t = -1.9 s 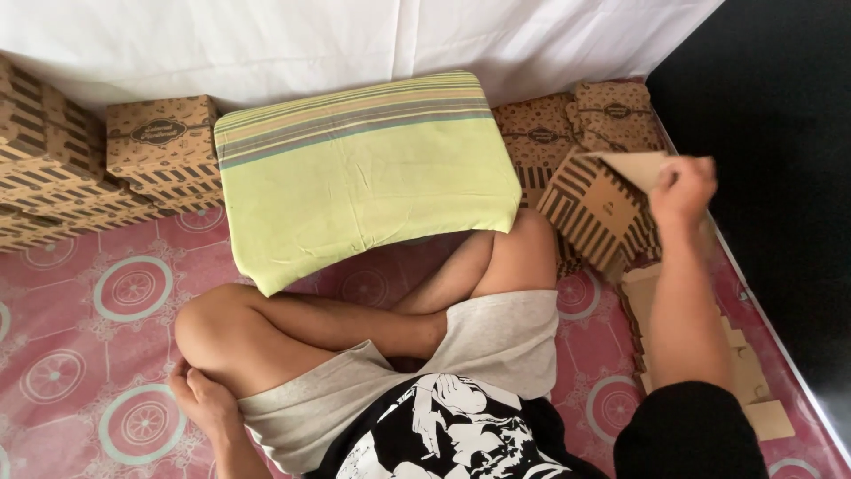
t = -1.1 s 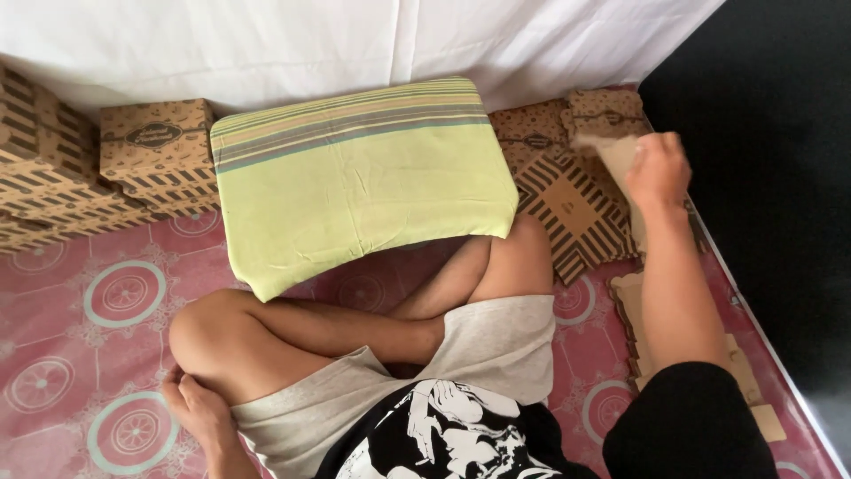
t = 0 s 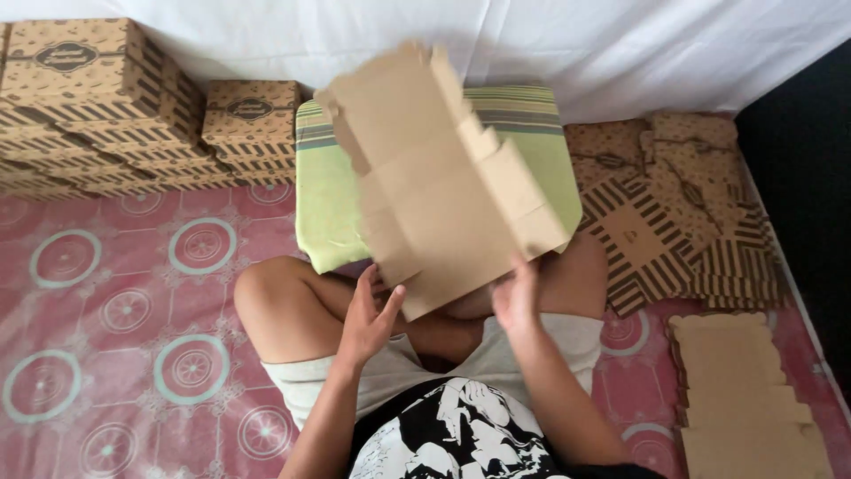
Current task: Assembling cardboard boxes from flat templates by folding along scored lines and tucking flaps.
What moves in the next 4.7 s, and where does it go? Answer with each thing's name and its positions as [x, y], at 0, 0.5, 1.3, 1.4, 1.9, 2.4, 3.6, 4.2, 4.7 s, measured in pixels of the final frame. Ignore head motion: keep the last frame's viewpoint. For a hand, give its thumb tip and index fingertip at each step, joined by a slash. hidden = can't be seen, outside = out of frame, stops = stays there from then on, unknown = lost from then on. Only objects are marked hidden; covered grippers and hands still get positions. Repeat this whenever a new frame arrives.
flat brown cardboard box template with striped flaps: [436, 184] [433, 203] [407, 255] [405, 254] [410, 254] [416, 273] [429, 286] [405, 179] [406, 198]
left hand: [405, 290]/[376, 269] [397, 287]/[387, 273] [329, 342]/[333, 307] [332, 340]/[326, 302] [362, 298]/[345, 262] [458, 191]/[443, 143] [481, 206]/[474, 207] [444, 54]/outside [421, 325]/[421, 269]
right hand: [515, 253]/[516, 250] [502, 281]/[509, 281] [499, 259]/[517, 246] [491, 195]/[504, 188] [456, 147]/[452, 139] [473, 175]/[466, 171] [493, 202]/[515, 179] [504, 215]/[526, 188] [491, 289]/[479, 250]

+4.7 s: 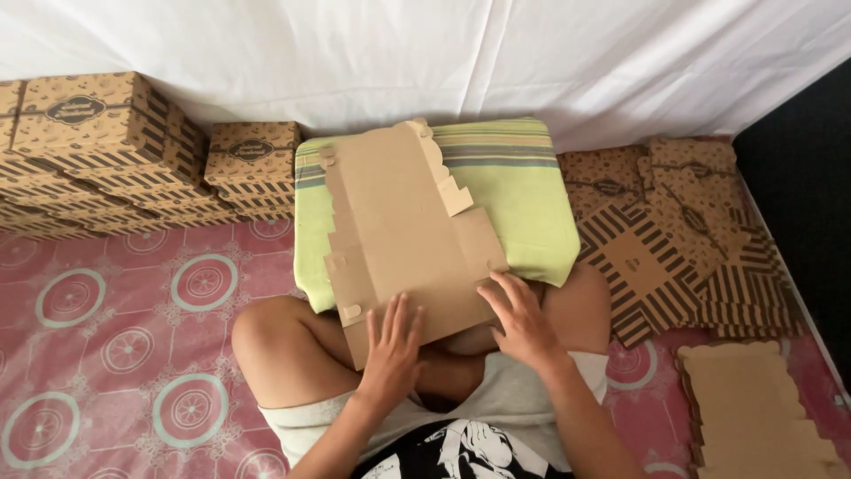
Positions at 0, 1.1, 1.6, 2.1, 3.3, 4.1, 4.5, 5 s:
flat brown cardboard box template with striped flaps: [406, 237] [425, 207] [415, 210] [415, 206] [415, 207] [415, 206] [420, 204] [414, 207]
left hand: [423, 364]/[421, 308] [481, 293]/[472, 255] [480, 281]/[478, 242] [453, 288]/[430, 246] [514, 302]/[493, 246] [384, 293]/[353, 253] [366, 298]/[345, 256] [366, 296]/[340, 254]
right hand: [493, 327]/[478, 289] [484, 233]/[503, 216] [482, 243]/[500, 224] [481, 241]/[495, 227] [497, 233]/[496, 228] [494, 232]/[495, 228] [356, 301]/[360, 244] [398, 309]/[405, 256]

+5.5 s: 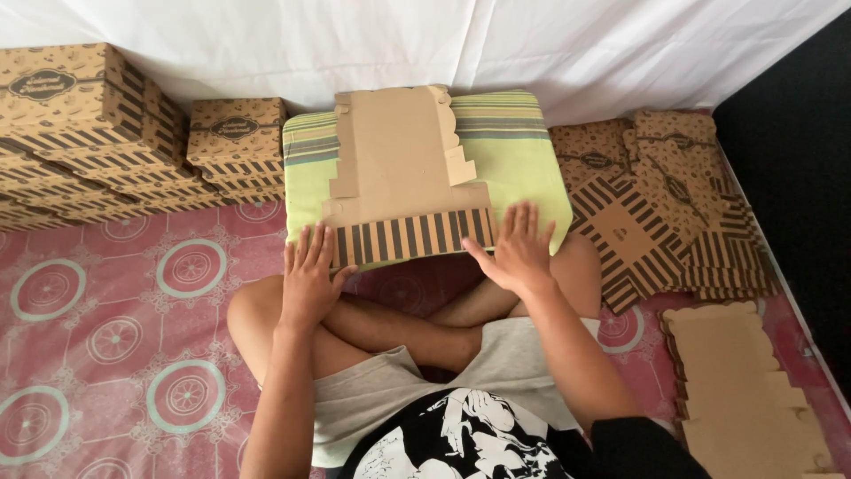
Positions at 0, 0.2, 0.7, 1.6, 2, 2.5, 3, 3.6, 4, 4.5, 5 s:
left hand: [359, 269]/[331, 229] [360, 271]/[331, 230] [358, 270]/[329, 229] [442, 255]/[410, 208] [504, 261]/[476, 210] [403, 253]/[370, 224] [429, 235]/[386, 201] [463, 250]/[432, 212] [400, 253]/[363, 222] [374, 263]/[335, 227] [367, 267]/[333, 226]
right hand: [462, 242]/[502, 206] [381, 271]/[404, 208] [388, 282]/[394, 220] [469, 255]/[490, 203] [489, 251]/[484, 210] [487, 250]/[480, 208] [488, 250]/[481, 208] [493, 250]/[483, 205] [491, 250]/[483, 205] [410, 232]/[409, 186] [397, 277]/[401, 224]

